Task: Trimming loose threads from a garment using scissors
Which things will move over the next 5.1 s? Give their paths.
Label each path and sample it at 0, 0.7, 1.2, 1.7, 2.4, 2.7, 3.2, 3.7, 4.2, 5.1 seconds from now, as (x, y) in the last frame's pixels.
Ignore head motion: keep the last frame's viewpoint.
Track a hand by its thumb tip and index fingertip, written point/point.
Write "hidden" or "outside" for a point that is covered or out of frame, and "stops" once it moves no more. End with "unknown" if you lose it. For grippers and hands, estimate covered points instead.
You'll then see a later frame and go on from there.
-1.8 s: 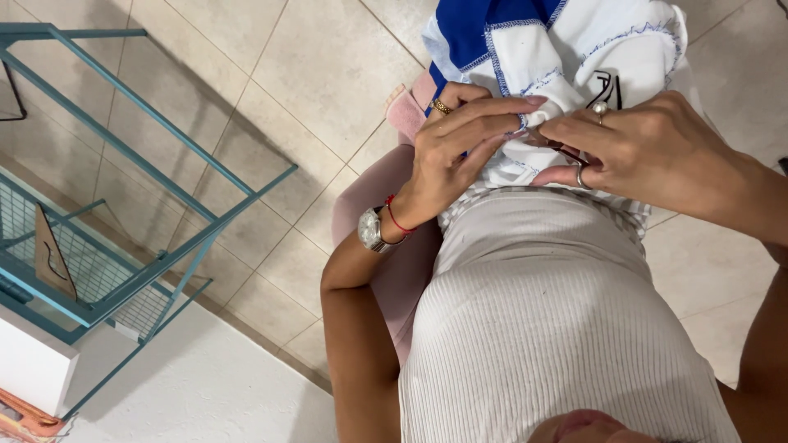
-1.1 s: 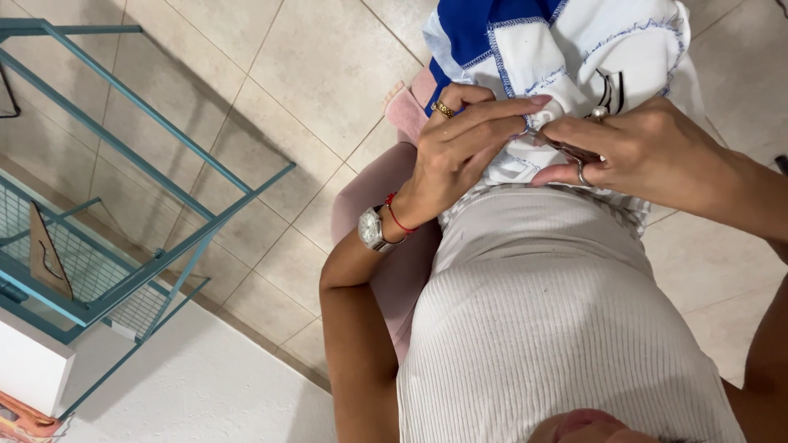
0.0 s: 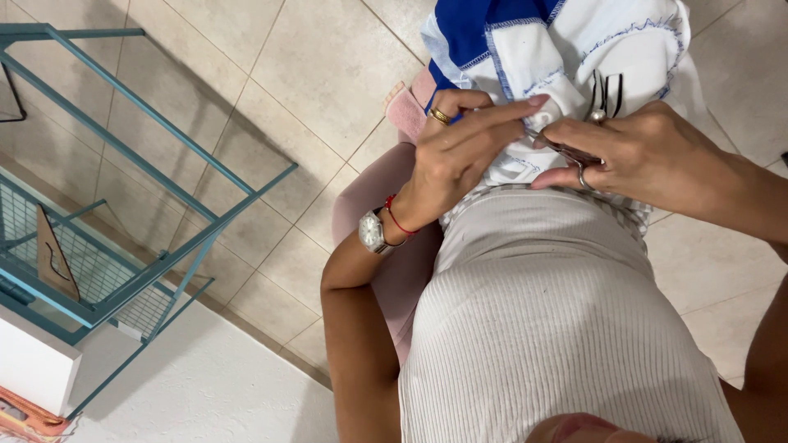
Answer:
small metal scissors: (559, 149) (585, 110) (584, 124) (596, 61) (557, 140) stops
left hand: (512, 135)/(526, 129) (518, 128)/(525, 125) (537, 136)/(520, 109) (522, 132)/(525, 129) (519, 125)/(525, 107) (514, 125)/(523, 109) (513, 124)/(520, 112) (514, 124)/(519, 114) (513, 125)/(522, 115) (510, 126)/(529, 119)
right hand: (536, 183)/(566, 138) (542, 139)/(557, 114) (546, 117)/(561, 113) (541, 72)/(571, 44) (534, 175)/(546, 122) (540, 168)/(542, 119) (535, 177)/(549, 122) (540, 176)/(552, 125) (540, 176)/(554, 125) (541, 175)/(558, 128)

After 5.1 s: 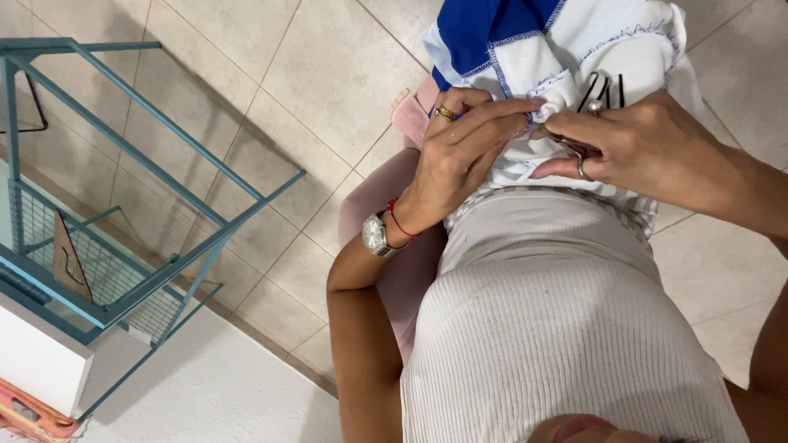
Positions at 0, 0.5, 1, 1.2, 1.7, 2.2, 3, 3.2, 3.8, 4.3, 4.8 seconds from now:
small metal scissors: (564, 143) (605, 113) (602, 83) (587, 110) (592, 78) (550, 139) (551, 129) (556, 147) stops
left hand: (511, 129)/(530, 122) (515, 128)/(524, 119) (511, 119)/(510, 104) (520, 122)/(510, 110) (509, 120)/(514, 110) (503, 116)/(510, 110) (517, 133)/(519, 114) (506, 123)/(516, 116) (506, 124)/(513, 121) stops
right hand: (543, 178)/(560, 132) (551, 142)/(551, 80) (545, 111)/(575, 73) (534, 129)/(545, 103) (534, 106)/(571, 53) (524, 174)/(546, 123) (527, 157)/(550, 123) (529, 185)/(558, 135) (534, 179)/(560, 139) (533, 186)/(565, 140) (531, 187)/(564, 144)

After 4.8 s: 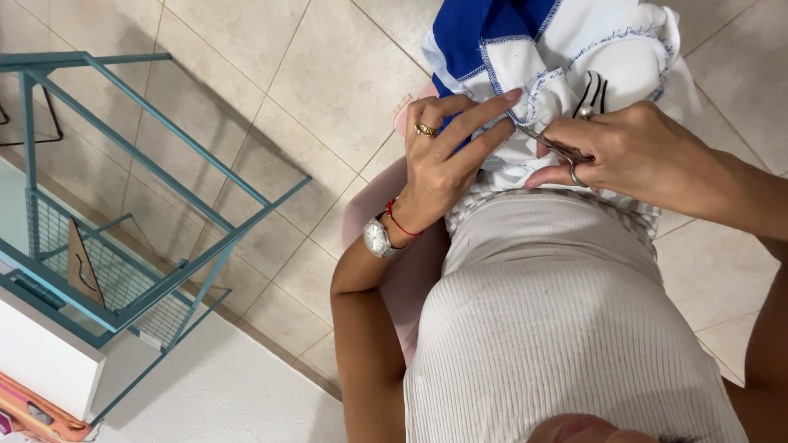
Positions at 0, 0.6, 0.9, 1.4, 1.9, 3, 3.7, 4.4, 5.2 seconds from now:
blue and white garment: (552, 76) (540, 73) (540, 74) (536, 78) (550, 70) (550, 75) (551, 76) (534, 78) (556, 78)
small metal scissors: (554, 148) (574, 116) (597, 77) (583, 80) (543, 158) (545, 140) (548, 141) (575, 83) (619, 41)
left hand: (492, 129)/(508, 127) (497, 127)/(510, 121) (500, 124)/(503, 114) (507, 120)/(504, 113) (498, 117)/(497, 111) (496, 126)/(506, 118) (492, 122)/(504, 117) (490, 118)/(501, 107) (514, 105)/(517, 100)
right hand: (529, 189)/(560, 147) (523, 140)/(536, 104) (536, 99)/(566, 78) (530, 98)/(553, 72) (517, 193)/(525, 141) (517, 171)/(560, 140) (522, 178)/(560, 145) (524, 96)/(548, 80) (562, 60)/(581, 40)

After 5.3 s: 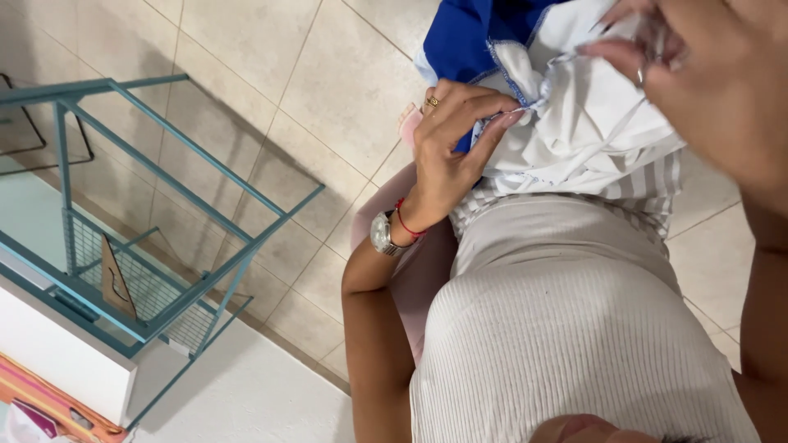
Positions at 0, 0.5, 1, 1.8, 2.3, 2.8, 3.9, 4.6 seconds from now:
small metal scissors: (648, 49) (552, 144) (553, 144) (566, 162) (563, 154) (608, 134) (612, 86) (551, 161)
left hand: (518, 117)/(517, 108) (508, 117)/(512, 109) (508, 125)/(513, 116) (511, 139)/(529, 122) (530, 136)/(541, 131) (520, 138)/(529, 128) (514, 128)/(519, 115) (511, 133)/(514, 122)
right hand: (576, 44)/(630, 23) (519, 176)/(540, 122) (524, 174)/(533, 128) (537, 210)/(542, 181) (534, 201)/(552, 186) (541, 163)/(567, 101) (537, 97)/(561, 80) (514, 203)/(520, 154)

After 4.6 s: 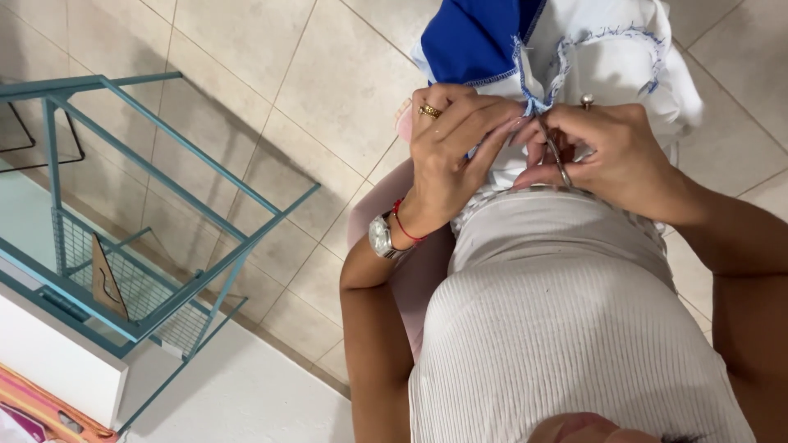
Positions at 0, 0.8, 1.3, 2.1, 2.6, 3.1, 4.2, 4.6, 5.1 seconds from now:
small metal scissors: (554, 150) (600, 103) (599, 85) (590, 52) (543, 144) (546, 143) (552, 142) (607, 94) (612, 77)
left hand: (515, 120)/(518, 109) (514, 120)/(520, 110) (503, 102)/(504, 92) (517, 121)/(523, 116) (505, 107)/(524, 107) (505, 117)/(528, 110) (515, 121)/(534, 110) (512, 120)/(522, 117) (501, 110)/(505, 99)
right hand: (517, 194)/(523, 144) (529, 133)/(557, 75) (529, 91)/(550, 82) (539, 57)/(580, 1) (518, 197)/(509, 145) (518, 192)/(515, 150) (523, 192)/(530, 160) (545, 133)/(557, 74) (535, 108)/(559, 89)

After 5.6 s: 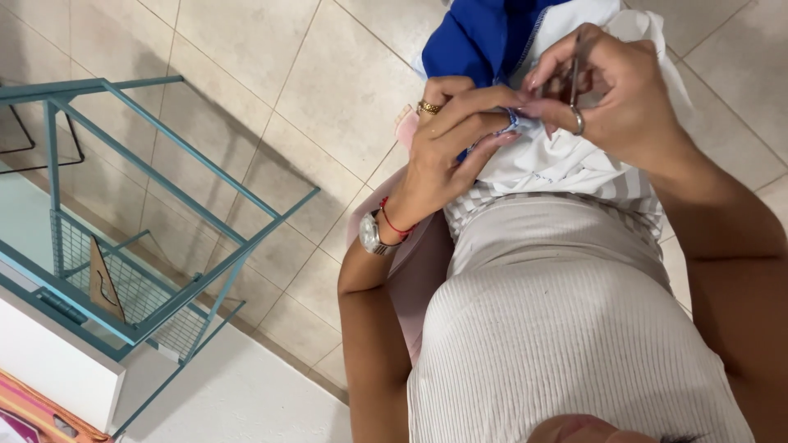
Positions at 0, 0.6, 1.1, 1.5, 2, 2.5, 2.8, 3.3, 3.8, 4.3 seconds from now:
blue and white garment: (536, 76) (549, 76) (550, 73) (550, 74) (551, 73) (551, 72) (554, 73) (536, 77) stops
small metal scissors: (575, 81) (545, 158) (544, 150) (545, 150) (542, 150) (543, 156) (544, 149) (579, 107) (590, 114) (600, 94)
left hand: (508, 133)/(512, 131) (496, 119)/(515, 115) (494, 125)/(513, 123) (494, 122)/(514, 118) (495, 126)/(515, 119) (494, 125)/(514, 122) (497, 130)/(520, 125) (495, 130)/(513, 128) (512, 132)/(509, 127) (500, 131)/(508, 131)
right hand: (515, 110)/(538, 81) (525, 218)/(507, 157) (522, 204)/(511, 157) (525, 207)/(523, 171) (518, 202)/(522, 171) (524, 211)/(523, 177) (520, 200)/(526, 174) (521, 129)/(537, 109) (524, 129)/(541, 115) (545, 114)/(570, 82)

